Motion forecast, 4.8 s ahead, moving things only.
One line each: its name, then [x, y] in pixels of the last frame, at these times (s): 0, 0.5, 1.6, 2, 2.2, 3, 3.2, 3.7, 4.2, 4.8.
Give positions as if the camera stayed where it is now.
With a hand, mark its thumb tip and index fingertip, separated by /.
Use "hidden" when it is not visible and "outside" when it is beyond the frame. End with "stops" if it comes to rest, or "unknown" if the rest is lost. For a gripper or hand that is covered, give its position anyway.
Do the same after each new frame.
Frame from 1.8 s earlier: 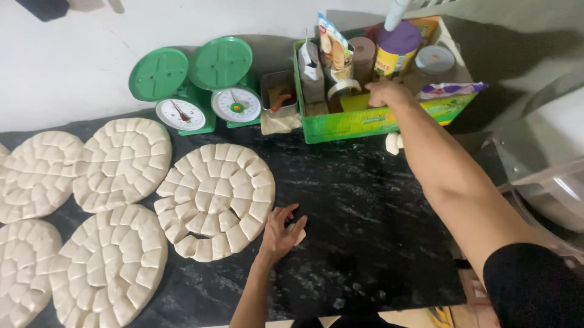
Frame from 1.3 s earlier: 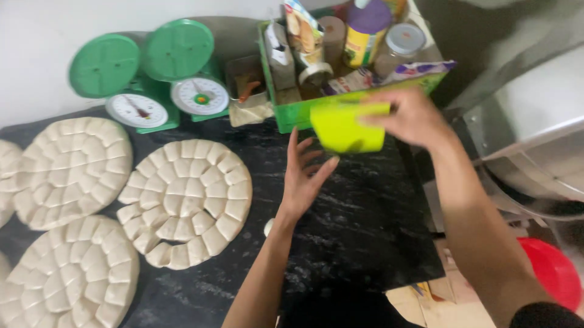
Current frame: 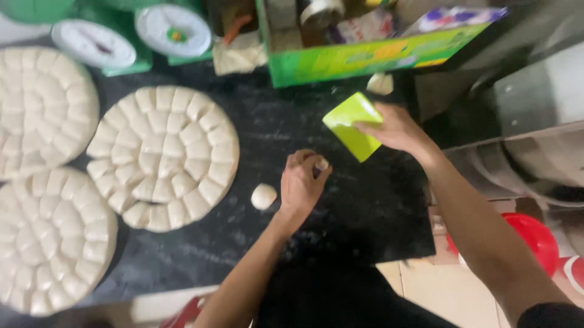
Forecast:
lime green dough scraper: [354, 126] [348, 132] [348, 132] [372, 120] [390, 94] [316, 184] [357, 156] stops
white dough ball: [264, 196] [266, 204] [302, 181] [302, 181] [302, 181] [272, 204] [270, 204] [279, 194] [287, 184] [270, 161]
left hand: [331, 170]/[324, 160] [225, 201]/[226, 194] [243, 202]/[239, 198] [245, 203]/[242, 199] [244, 205]/[242, 201] [282, 204]/[268, 196] [291, 213]/[259, 182] [143, 260]/[136, 254] [144, 260]/[137, 256] [156, 254]/[146, 251]
right hand: [358, 127]/[370, 113] [261, 207]/[257, 195] [303, 164]/[309, 151] [365, 120]/[381, 112] [383, 90]/[399, 91] [314, 186]/[329, 176] [295, 170]/[292, 161] [231, 195]/[239, 198] [271, 186]/[275, 183] [249, 159]/[257, 163]

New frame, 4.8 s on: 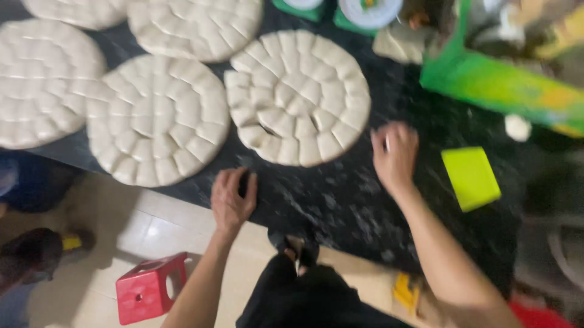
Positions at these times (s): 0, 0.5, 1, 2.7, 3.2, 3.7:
white dough ball: [389, 143] [252, 82] [80, 6] outside outside outside
left hand: [254, 176]/[247, 169] [171, 179]/[171, 170] outside outside outside outside

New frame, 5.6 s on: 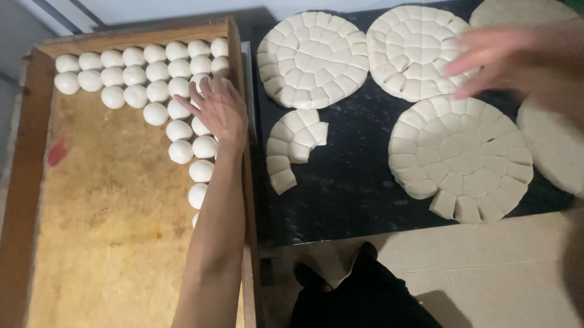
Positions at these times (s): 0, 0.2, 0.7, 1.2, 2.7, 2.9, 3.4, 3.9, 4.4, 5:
white dough piece: [318, 133] [318, 133] [346, 135] [332, 154] [361, 139] [334, 143] [352, 152] [353, 134] [83, 96] [88, 99]
left hand: [229, 88]/[220, 81] [228, 93]/[218, 85] [127, 159]/[117, 152] [84, 205]/[73, 203] unknown

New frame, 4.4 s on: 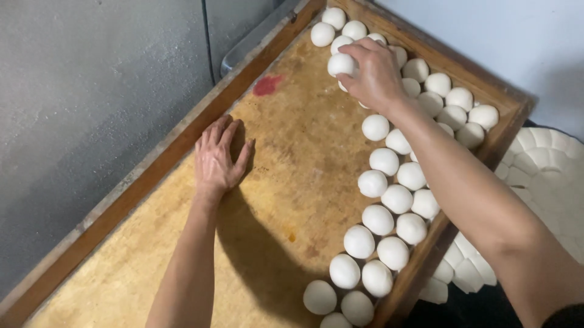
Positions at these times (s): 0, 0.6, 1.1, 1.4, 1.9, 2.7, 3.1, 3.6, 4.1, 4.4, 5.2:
white dough piece: [501, 252] [501, 252] [526, 266] outside outside outside [520, 327] [568, 308] [538, 246] [358, 76] [325, 59]
left hand: [250, 143]/[238, 121] [252, 142]/[242, 122] [256, 142]/[244, 125] [254, 147]/[266, 152] [252, 147]/[252, 145] [256, 142]/[241, 131] [259, 144]/[242, 124] [256, 146]/[242, 124] [254, 145]/[241, 124] [255, 143]/[241, 120] [254, 144]/[244, 125]
right hand: [339, 77]/[340, 51] outside/[566, 232] [519, 255]/[529, 263] outside outside [508, 313]/[520, 317] [511, 306]/[523, 309] [551, 288]/[559, 295] [518, 252]/[543, 235] [356, 88]/[362, 61] [544, 247]/[533, 249]

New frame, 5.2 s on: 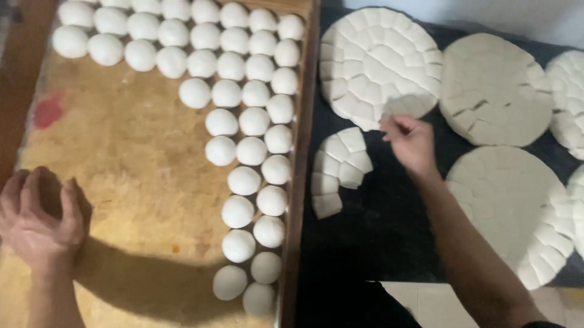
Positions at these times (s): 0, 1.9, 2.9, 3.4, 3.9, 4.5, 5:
white dough piece: [352, 139] [383, 180] [426, 151] [368, 122] [167, 85] [162, 87] [162, 87]
white dough piece: [360, 161] [360, 161] [360, 161] [360, 161] [360, 162] [361, 163] [449, 163]
white dough piece: [350, 177] [350, 177] [350, 177] [350, 177] [350, 177] [350, 177] [438, 173]
right hand: [384, 117]/[380, 123] [376, 171]/[382, 172] [410, 146]/[418, 147] [355, 138]/[365, 113] [168, 101]/[145, 72] [353, 164]/[367, 163] [451, 154]/[448, 149]

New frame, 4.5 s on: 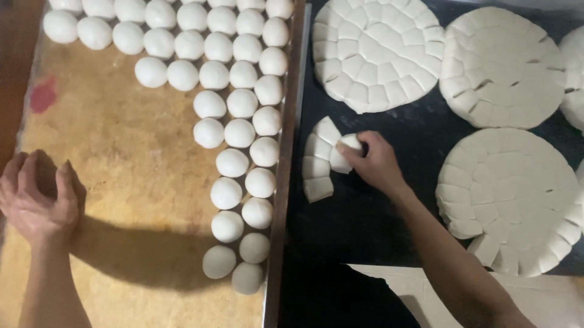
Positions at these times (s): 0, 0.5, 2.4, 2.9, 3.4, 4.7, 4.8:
white dough piece: [351, 144] [442, 142] [381, 185] [406, 166] [413, 129] [364, 107] [219, 67]
white dough piece: [340, 161] [430, 153] [357, 142] stops
left hand: [62, 164]/[33, 153] [58, 160]/[43, 161] [62, 164]/[59, 174] [58, 165]/[46, 177] [62, 168]/[50, 168] [58, 166]/[32, 153] [56, 167]/[29, 152]
right hand: [343, 146]/[358, 144] [443, 133]/[441, 127] [375, 175]/[377, 175] [393, 154]/[401, 154] [393, 120]/[405, 124] [355, 124]/[365, 95] [216, 90]/[210, 54]

